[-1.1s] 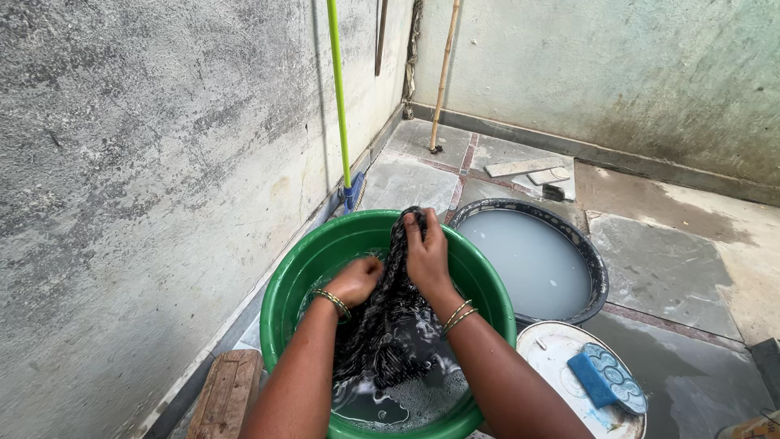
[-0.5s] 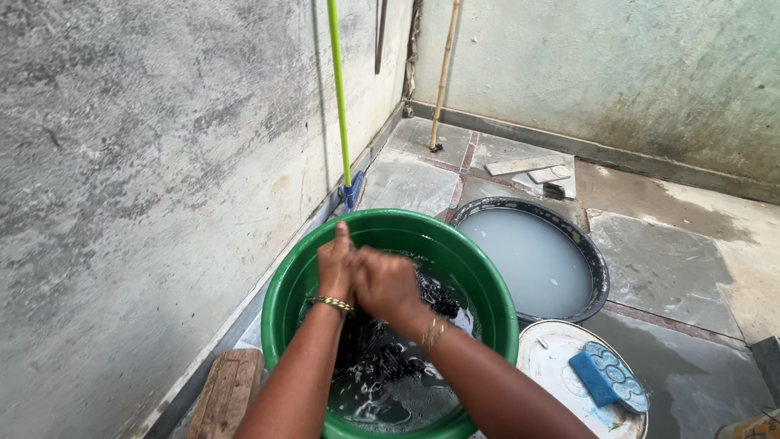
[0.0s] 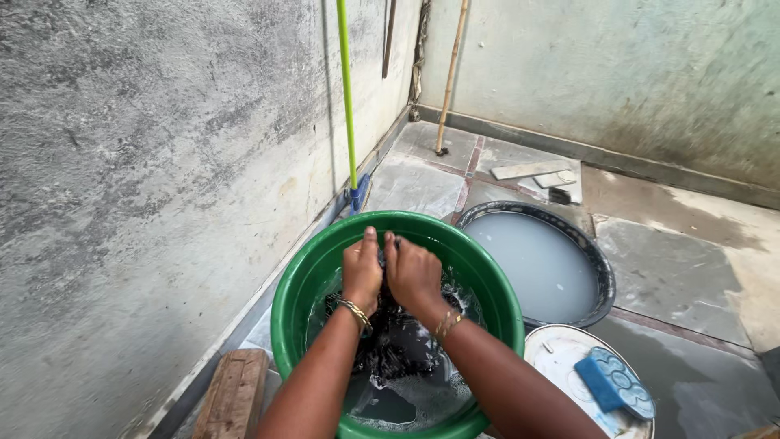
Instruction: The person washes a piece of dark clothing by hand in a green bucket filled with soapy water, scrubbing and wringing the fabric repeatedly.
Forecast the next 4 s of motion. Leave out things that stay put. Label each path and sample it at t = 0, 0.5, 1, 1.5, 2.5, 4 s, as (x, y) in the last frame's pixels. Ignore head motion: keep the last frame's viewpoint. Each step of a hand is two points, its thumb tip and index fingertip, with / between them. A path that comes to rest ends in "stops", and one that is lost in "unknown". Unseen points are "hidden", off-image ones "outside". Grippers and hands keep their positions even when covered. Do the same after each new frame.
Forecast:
dark patterned garment: (388, 327) (382, 337) (376, 310) (379, 312) (371, 325) (377, 306)
left hand: (366, 229)/(377, 253) (349, 224)/(362, 251) (363, 235)/(370, 240) (383, 239)/(375, 254) (353, 232)/(363, 243) (354, 280)/(357, 255)
right hand: (383, 239)/(385, 249) (366, 255)/(366, 262) (379, 234)/(391, 241) (408, 216)/(409, 229) (370, 234)/(377, 253) (411, 215)/(402, 236)

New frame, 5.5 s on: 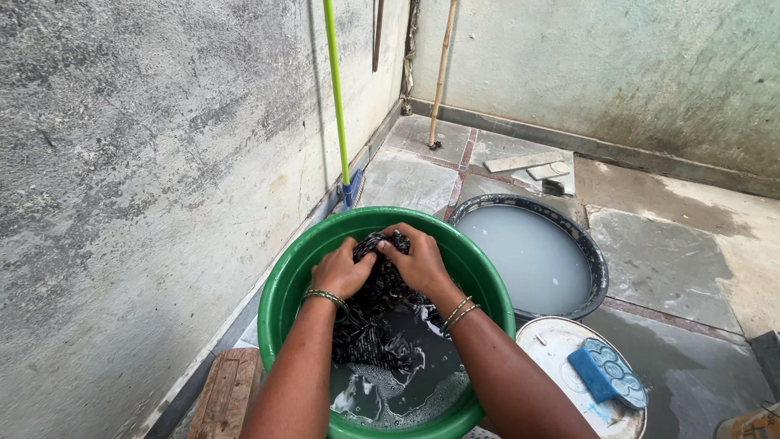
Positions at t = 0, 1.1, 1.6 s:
dark patterned garment: (374, 300) (384, 279) (376, 274)
left hand: (375, 256)/(357, 249) (357, 270)/(343, 261) (346, 213)/(328, 222)
right hand: (381, 247)/(389, 237) (396, 225)/(404, 222) (396, 221)/(399, 227)

